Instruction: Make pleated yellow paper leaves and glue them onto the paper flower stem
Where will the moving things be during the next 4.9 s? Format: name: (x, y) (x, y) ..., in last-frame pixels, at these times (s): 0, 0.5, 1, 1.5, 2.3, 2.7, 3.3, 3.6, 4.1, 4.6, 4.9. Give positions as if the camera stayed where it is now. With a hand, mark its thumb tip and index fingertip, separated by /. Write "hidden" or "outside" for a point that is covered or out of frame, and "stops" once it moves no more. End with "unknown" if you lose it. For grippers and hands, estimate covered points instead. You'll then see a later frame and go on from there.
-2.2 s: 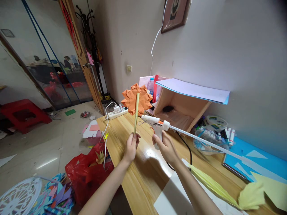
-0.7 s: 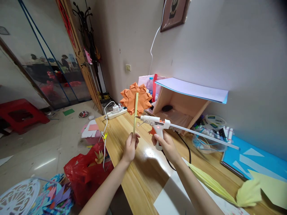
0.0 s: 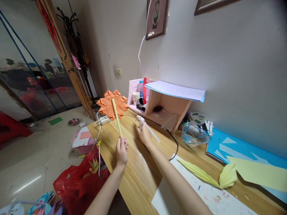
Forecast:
orange paper flower with yellow stem: (115, 111) (108, 110) (186, 110) (210, 109) (208, 120) (232, 130) outside outside outside outside outside
pleated yellow paper leaves: (215, 182) (215, 182) (215, 177) (226, 177) outside outside outside outside outside outside outside
left hand: (123, 136)/(125, 143) (121, 140)/(125, 146) (193, 162)/(193, 162) (224, 158)/(225, 163) (218, 166)/(219, 170) (234, 180)/(237, 189) outside outside outside outside outside

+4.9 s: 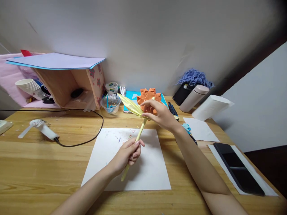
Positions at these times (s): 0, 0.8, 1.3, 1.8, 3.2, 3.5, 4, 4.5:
orange paper flower with yellow stem: (150, 100) (142, 103) (139, 101) (139, 100) (136, 109) (140, 99) (128, 79) (138, 76)
pleated yellow paper leaves: (140, 112) (139, 113) (136, 111) (136, 111) (136, 118) (136, 114) (142, 89) (144, 89)
left hand: (141, 141)/(143, 146) (137, 138)/(141, 143) (136, 137)/(141, 142) (136, 136)/(140, 142) (139, 140)/(141, 148) (134, 137)/(135, 147) (125, 119)/(132, 119) (134, 95)/(138, 100)
right hand: (142, 114)/(141, 108) (144, 114)/(145, 117) (142, 114)/(141, 117) (142, 114)/(139, 115) (133, 129)/(129, 132) (129, 127)/(127, 128) (137, 109)/(129, 108) (143, 106)/(136, 108)

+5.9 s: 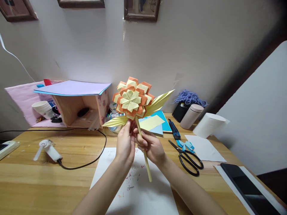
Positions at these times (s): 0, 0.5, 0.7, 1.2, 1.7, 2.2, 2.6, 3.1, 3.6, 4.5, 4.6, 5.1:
orange paper flower with yellow stem: (133, 106) (134, 106) (133, 107) (132, 106) (127, 109) (127, 111) (127, 112) (137, 113) (142, 113) (147, 116) (147, 115) (141, 112)
pleated yellow paper leaves: (137, 118) (136, 119) (136, 119) (134, 118) (131, 122) (131, 122) (131, 122) (138, 124) (143, 125) (147, 127) (147, 127) (142, 124)
left hand: (131, 120)/(135, 119) (132, 120)/(135, 119) (132, 120)/(134, 118) (131, 120)/(134, 119) (136, 122)/(135, 121) (136, 122)/(135, 123) (135, 122)/(134, 124) (141, 125)/(139, 122) (144, 126)/(142, 121) (149, 128)/(147, 124) (149, 128)/(147, 124) (144, 125)/(143, 121)
right hand: (141, 131)/(134, 131) (141, 131)/(135, 130) (141, 131)/(135, 129) (141, 132)/(135, 130) (138, 134)/(136, 136) (137, 134)/(138, 138) (136, 134)/(136, 139) (154, 118)/(150, 118) (157, 117)/(154, 117) (159, 117)/(156, 115) (160, 117)/(156, 115) (153, 124)/(147, 116)

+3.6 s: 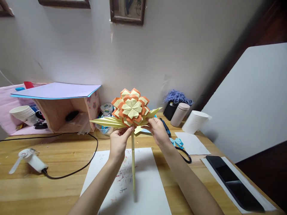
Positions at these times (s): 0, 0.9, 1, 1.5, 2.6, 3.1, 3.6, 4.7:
orange paper flower with yellow stem: (132, 115) (136, 116) (137, 116) (131, 113) (134, 115) (132, 116) (130, 117) (124, 123)
pleated yellow paper leaves: (133, 126) (137, 128) (137, 127) (132, 125) (132, 125) (130, 126) (128, 126) (124, 130)
left hand: (134, 126)/(132, 122) (138, 128)/(138, 124) (139, 128)/(137, 124) (134, 126)/(133, 122) (127, 121)/(130, 125) (118, 119)/(120, 120) (119, 119)/(121, 119) (108, 117)/(113, 121)
right hand: (146, 117)/(144, 117) (148, 117)/(146, 115) (149, 118)/(146, 115) (142, 124)/(137, 117) (135, 127)/(132, 124) (133, 130)/(131, 127) (130, 132)/(128, 130) (126, 137)/(123, 134)

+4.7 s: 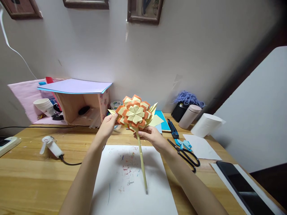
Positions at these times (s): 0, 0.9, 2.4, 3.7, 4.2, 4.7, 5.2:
orange paper flower with yellow stem: (135, 119) (148, 108) (147, 109) (148, 108) (146, 105) (150, 106) (141, 98)
pleated yellow paper leaves: (135, 126) (146, 117) (146, 119) (150, 118) (152, 115) (150, 116) (141, 106)
left hand: (121, 112)/(124, 117) (154, 131)/(151, 138) (140, 120)/(140, 123) (153, 138)/(151, 138) (151, 133)/(152, 138) (151, 135)/(153, 139) (146, 126)/(149, 127)
right hand: (138, 132)/(134, 129) (150, 121)/(147, 120) (148, 121)/(145, 120) (147, 120)/(144, 119) (157, 117)/(148, 119) (162, 113)/(150, 116) (155, 121)/(151, 114)

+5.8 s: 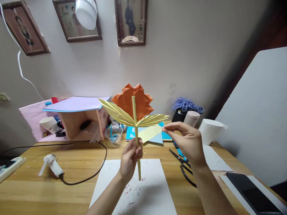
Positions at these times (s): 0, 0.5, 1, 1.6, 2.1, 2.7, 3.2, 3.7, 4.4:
orange paper flower with yellow stem: (134, 109) (140, 122) (134, 131) (121, 129) (23, 150) (1, 164) (36, 153) (66, 135) (71, 135)
white hot glue gun: (54, 165) (54, 165) (54, 165) (54, 165) (46, 171) (37, 177) (48, 147) (16, 168) (25, 163)
pleated yellow paper leaves: (136, 124) (140, 138) (132, 146) (122, 144) (29, 168) (9, 181) (41, 165) (67, 158) (71, 157)
left hand: (137, 141)/(142, 143) (141, 155)/(147, 161) (132, 165)/(138, 170) (121, 162)/(127, 165) (37, 193)/(45, 187) (11, 211)/(21, 202) (45, 185)/(54, 180) (66, 176)/(78, 174) (69, 176)/(80, 175)
right hand: (164, 129)/(165, 128) (146, 140)/(141, 137) (138, 148)/(133, 148) (138, 156)/(130, 154) (97, 168)/(93, 166) (51, 169)/(53, 173) (80, 145)/(87, 155) (65, 158)/(74, 172) (72, 152)/(80, 171)

